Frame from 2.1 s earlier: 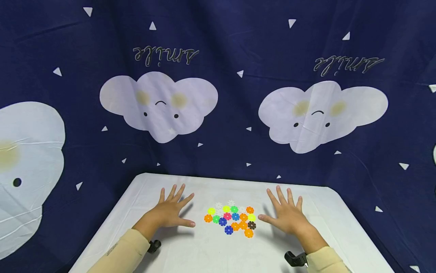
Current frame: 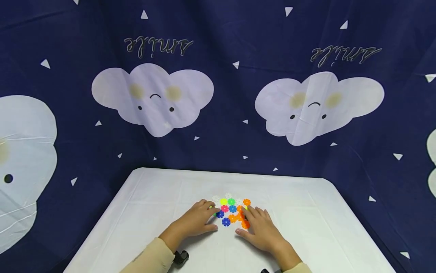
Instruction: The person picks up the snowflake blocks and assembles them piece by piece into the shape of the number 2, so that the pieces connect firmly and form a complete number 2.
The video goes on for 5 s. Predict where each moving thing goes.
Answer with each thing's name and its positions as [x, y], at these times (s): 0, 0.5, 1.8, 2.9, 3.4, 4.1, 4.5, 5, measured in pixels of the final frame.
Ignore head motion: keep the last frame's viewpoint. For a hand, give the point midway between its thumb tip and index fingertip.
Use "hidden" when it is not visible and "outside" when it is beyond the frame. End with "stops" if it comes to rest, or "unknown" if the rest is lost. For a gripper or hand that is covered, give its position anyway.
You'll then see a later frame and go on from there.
dark blue snowflake block: [226, 221] [226, 221] [226, 223] [224, 217] [223, 212] [224, 217] [224, 220] [221, 215]
orange snowflake block: [245, 224] [245, 224] [245, 224] [241, 218] [234, 215] [229, 218] stops
left hand: [219, 219] [227, 225] [228, 226] [226, 219] [224, 213] [225, 217] [225, 221] [224, 217]
right hand: [240, 220] [242, 224] [244, 225] [242, 219] [235, 213] [231, 217] [230, 221] [229, 216]

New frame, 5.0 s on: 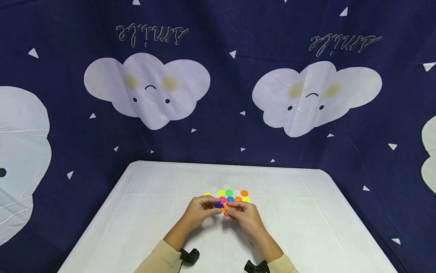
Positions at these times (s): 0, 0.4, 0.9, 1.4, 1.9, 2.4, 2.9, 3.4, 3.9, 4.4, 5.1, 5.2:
dark blue snowflake block: [219, 206] [215, 207] [212, 204] [210, 201] stops
orange snowflake block: [225, 209] [222, 208] [220, 205] stops
brown snowflake block: hidden hidden hidden [247, 209] [248, 208] [249, 207] [235, 201] [228, 204] stops
right hand: [227, 207] [224, 208] [226, 203] [250, 200] [246, 209] [248, 208] [235, 202] [228, 204] stops

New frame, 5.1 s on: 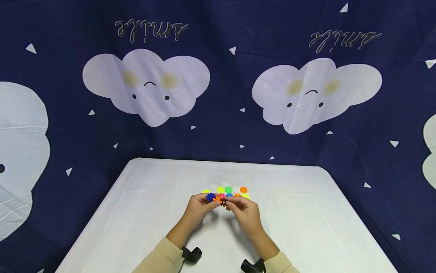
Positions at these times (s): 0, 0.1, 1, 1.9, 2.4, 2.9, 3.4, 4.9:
yellow snowflake block: [245, 196] [245, 196] [245, 196] [245, 196] [245, 196] [246, 197] [234, 201] [226, 203]
right hand: [227, 202] [227, 202] [226, 203] [240, 195] [247, 199] [246, 197] [236, 202] [226, 205]

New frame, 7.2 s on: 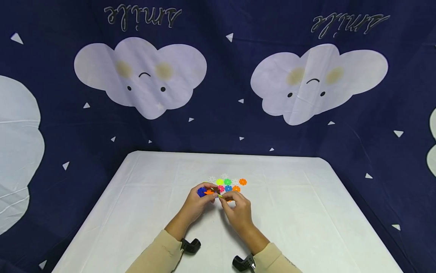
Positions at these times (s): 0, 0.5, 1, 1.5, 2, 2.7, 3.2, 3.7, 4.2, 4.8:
dark blue snowflake block: [202, 192] [203, 191] [204, 193] [205, 194] [205, 195] [205, 195] [204, 192] [207, 188] [205, 187] [200, 182]
right hand: [222, 198] [222, 197] [224, 198] [224, 198] [224, 197] [223, 199] [223, 199] [226, 198] [225, 198] [232, 192]

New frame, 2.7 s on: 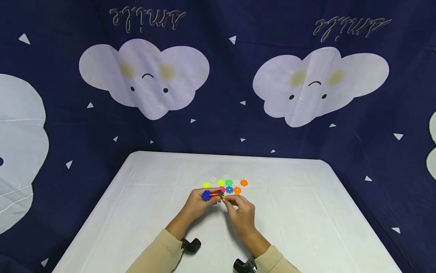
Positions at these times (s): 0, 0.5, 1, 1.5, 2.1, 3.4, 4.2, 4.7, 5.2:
dark blue snowflake block: [206, 196] [206, 192] [208, 189] [207, 187] [201, 183] stops
orange snowflake block: [214, 195] [212, 191] [215, 189] [214, 189] [208, 185] stops
brown snowflake block: [220, 194] [219, 191] [221, 190] [220, 189] [214, 185] stops
yellow snowflake block: [223, 197] [222, 196] [225, 194] [224, 193] [218, 189] hidden hidden hidden hidden
orange snowflake block: [244, 183] [244, 183] [244, 183] [244, 183] [244, 183] [237, 187] [220, 193] stops
right hand: [224, 200] [224, 200] [227, 198] [226, 199] [233, 193] [235, 189] [220, 195] stops

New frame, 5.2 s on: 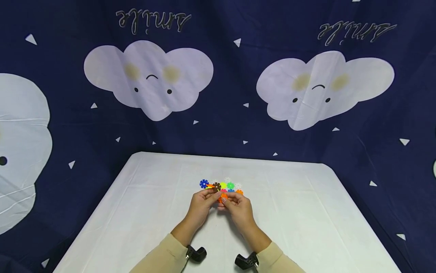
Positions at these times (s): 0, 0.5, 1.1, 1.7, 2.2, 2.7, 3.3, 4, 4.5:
right hand: [222, 198] [222, 197] [223, 197] [224, 197] [229, 195] [233, 198] [231, 202] [230, 202] [225, 205]

